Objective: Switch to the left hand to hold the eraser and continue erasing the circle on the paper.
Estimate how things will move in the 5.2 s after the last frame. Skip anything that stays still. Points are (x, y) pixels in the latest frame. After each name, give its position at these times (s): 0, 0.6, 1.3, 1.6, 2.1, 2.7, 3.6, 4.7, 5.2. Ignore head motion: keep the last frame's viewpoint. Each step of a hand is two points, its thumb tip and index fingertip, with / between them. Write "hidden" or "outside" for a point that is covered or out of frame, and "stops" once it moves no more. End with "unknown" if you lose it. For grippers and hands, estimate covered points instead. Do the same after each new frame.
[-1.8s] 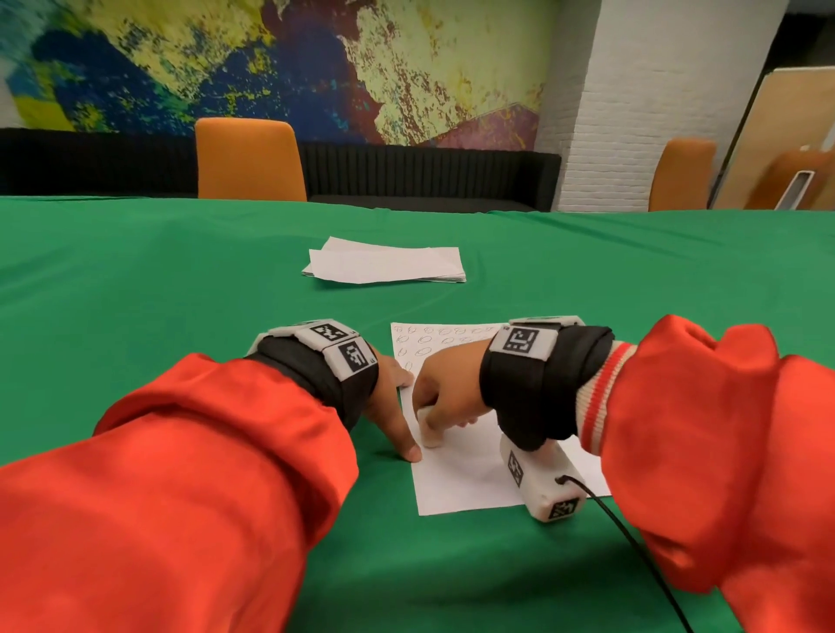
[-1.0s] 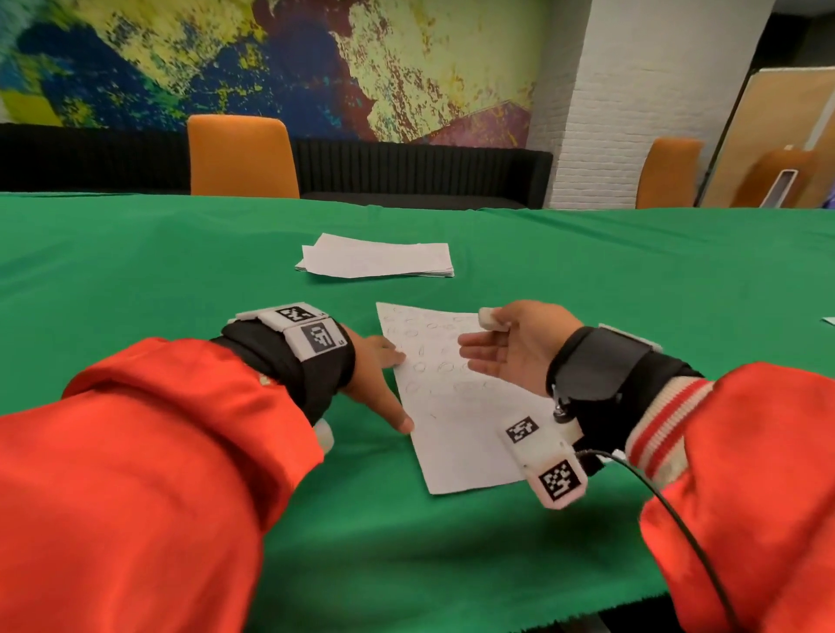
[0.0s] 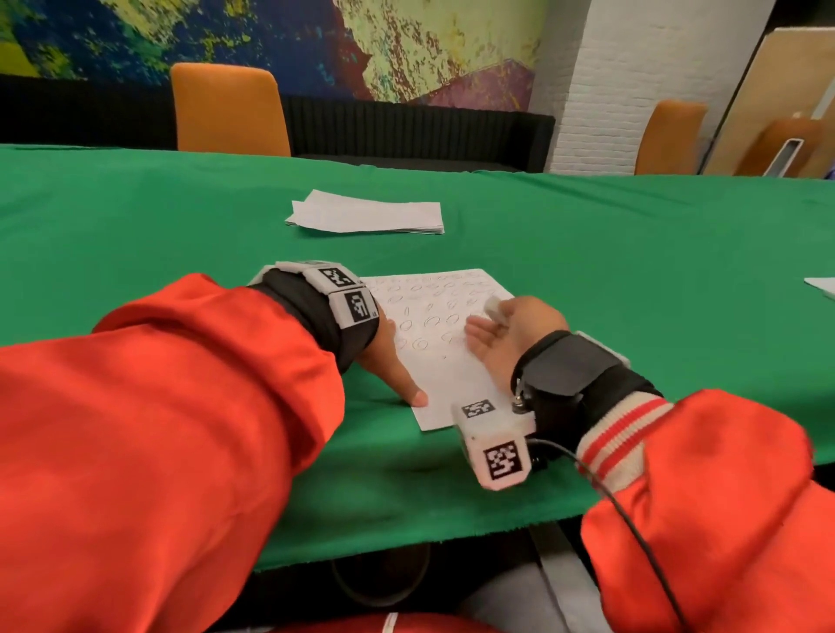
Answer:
white eraser: (496, 309) (451, 325) (521, 320) (538, 302) (612, 319) (577, 318) (491, 331) (531, 320) (576, 251)
paper sheet with pencil circles: (450, 342) (444, 336) (457, 340) (458, 339) (461, 341) (458, 340) (455, 342) (460, 337) (471, 340)
left hand: (423, 394)/(387, 323) (420, 393)/(388, 323) (417, 397)/(382, 333) (418, 395)/(382, 328) (416, 397)/(383, 330) (417, 397)/(385, 325) (401, 396)/(392, 334) (410, 396)/(395, 338) (438, 327)/(413, 299)
right hand: (492, 310)/(467, 306) (447, 331)/(435, 334) (512, 322)/(502, 312) (531, 304)/(515, 299) (604, 315)/(584, 311) (571, 314)/(547, 308) (484, 331)/(463, 323) (526, 321)/(515, 316) (562, 247)/(568, 255)

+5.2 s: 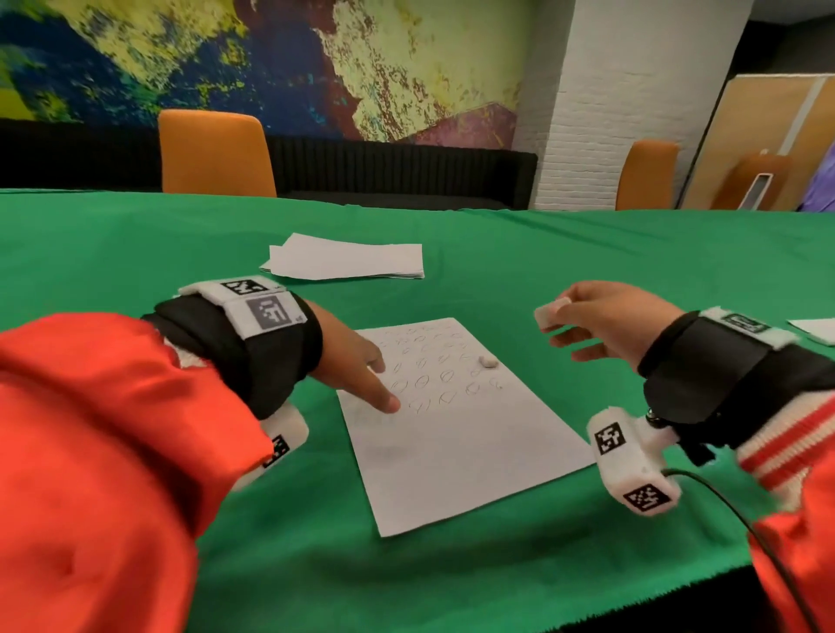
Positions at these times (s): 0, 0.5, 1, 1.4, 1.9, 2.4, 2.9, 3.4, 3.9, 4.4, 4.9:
white eraser: (551, 313) (511, 341) (476, 364) (461, 382) (457, 383) (457, 402) (459, 383) (465, 387) (474, 392) (476, 388) (470, 393)
paper sheet with pencil circles: (441, 412) (446, 422) (406, 441) (419, 446) stops
left hand: (403, 399)/(381, 362) (462, 405)/(453, 347) (429, 425)/(431, 364) (458, 427)/(452, 363) (455, 427)/(454, 359) (454, 429)/(455, 360) (454, 429)/(453, 362) (453, 429)/(451, 356) stops
right hand: (536, 309)/(543, 318) (502, 342)/(509, 342) (465, 359)/(470, 363) (457, 367)/(452, 376) (451, 371)/(450, 381) (447, 391)/(449, 402) (450, 375)/(451, 383) (454, 386)/(457, 391) (465, 390)/(468, 393) (465, 389)/(471, 390) (459, 399)/(466, 396)

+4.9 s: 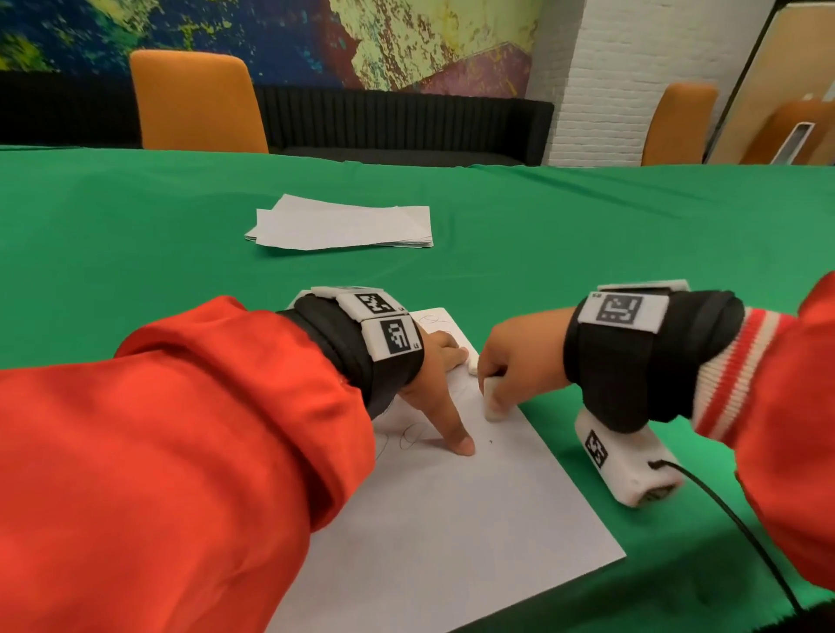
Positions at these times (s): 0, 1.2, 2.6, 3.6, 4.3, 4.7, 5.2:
white eraser: (493, 398) (484, 405) (451, 384) (441, 398) (444, 409) (437, 399) (443, 405)
left hand: (473, 441)/(467, 345) (472, 440)/(466, 348) (428, 443)/(432, 358) (428, 438)/(423, 368) (426, 438)/(421, 377) (431, 435)/(421, 372) (429, 438)/(419, 379)
right hand: (480, 406)/(487, 401) (476, 409)/(497, 406) (435, 389)/(445, 376) (433, 389)/(438, 388) (436, 405)/(445, 406) (425, 394)/(428, 388) (433, 402)/(444, 404)

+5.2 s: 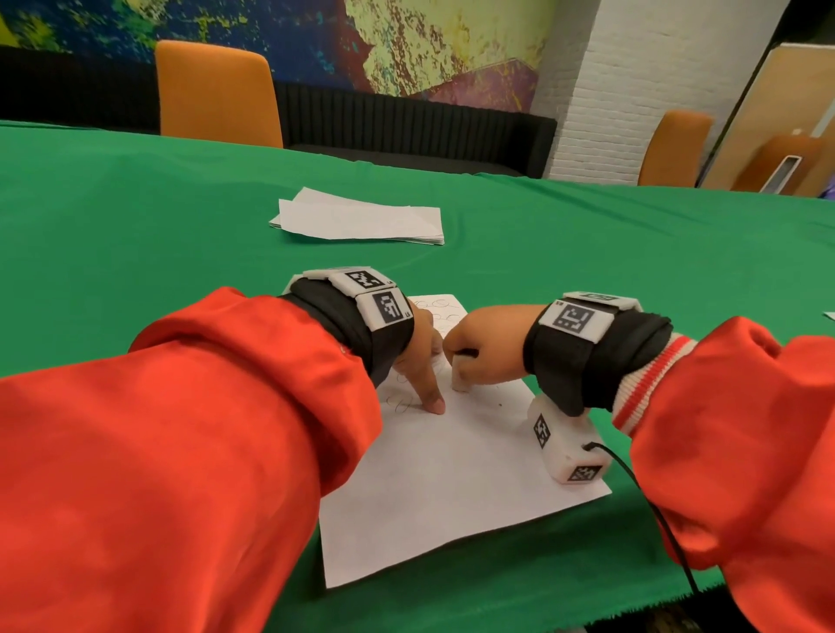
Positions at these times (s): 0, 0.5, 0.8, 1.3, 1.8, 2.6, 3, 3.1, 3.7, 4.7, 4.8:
right hand: (451, 370)/(462, 372) (453, 362)/(460, 365) (452, 368)/(466, 370) (456, 381)/(470, 377) (462, 371)/(477, 370) (463, 364)/(473, 370) (466, 359)/(474, 366) (468, 362)/(478, 368) (463, 369)/(478, 371) (459, 372)/(474, 372) (461, 380)/(473, 377)

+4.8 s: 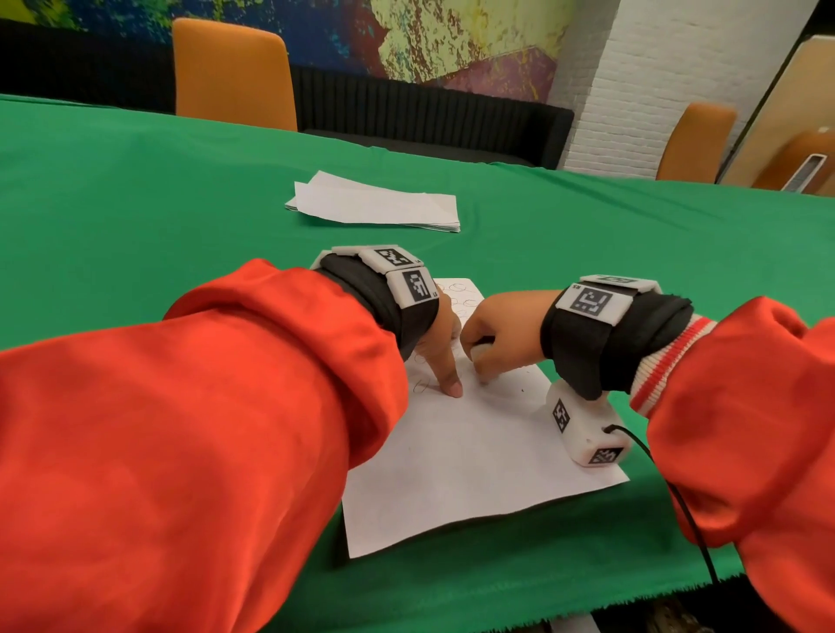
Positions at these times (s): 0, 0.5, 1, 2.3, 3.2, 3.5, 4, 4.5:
white eraser: (480, 360) (480, 348) (484, 363) (472, 361) (475, 352) (449, 350) stops
paper sheet with pencil circles: (459, 406) (458, 406) (461, 406) (459, 406) (450, 392) stops
left hand: (461, 387)/(448, 341) (464, 385)/(450, 336) (466, 383)/(452, 335) (463, 390)/(452, 342) (429, 395)/(443, 326) (431, 391)/(442, 326) (430, 391)/(432, 333) (431, 389)/(435, 326)
right hand: (479, 365)/(493, 362) (475, 350)/(489, 354) (483, 371)/(494, 367) (463, 368)/(476, 363) (470, 345)/(470, 351) (438, 352)/(448, 353) (434, 357)/(454, 359) (439, 351)/(459, 355)

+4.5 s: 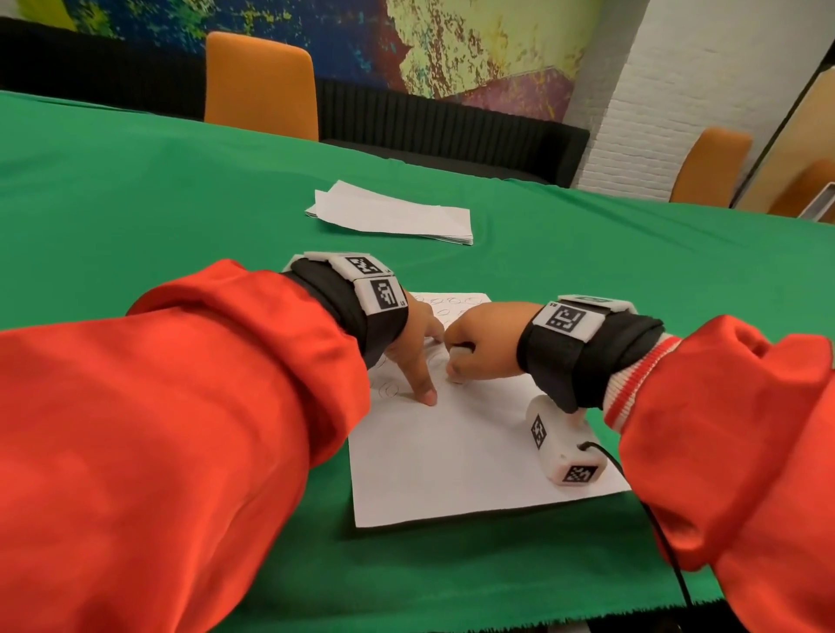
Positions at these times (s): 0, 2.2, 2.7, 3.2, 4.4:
right hand: (449, 358)/(468, 362) (444, 372)/(459, 374) (448, 385)/(464, 381) (456, 368)/(477, 363) (456, 370)/(476, 369)

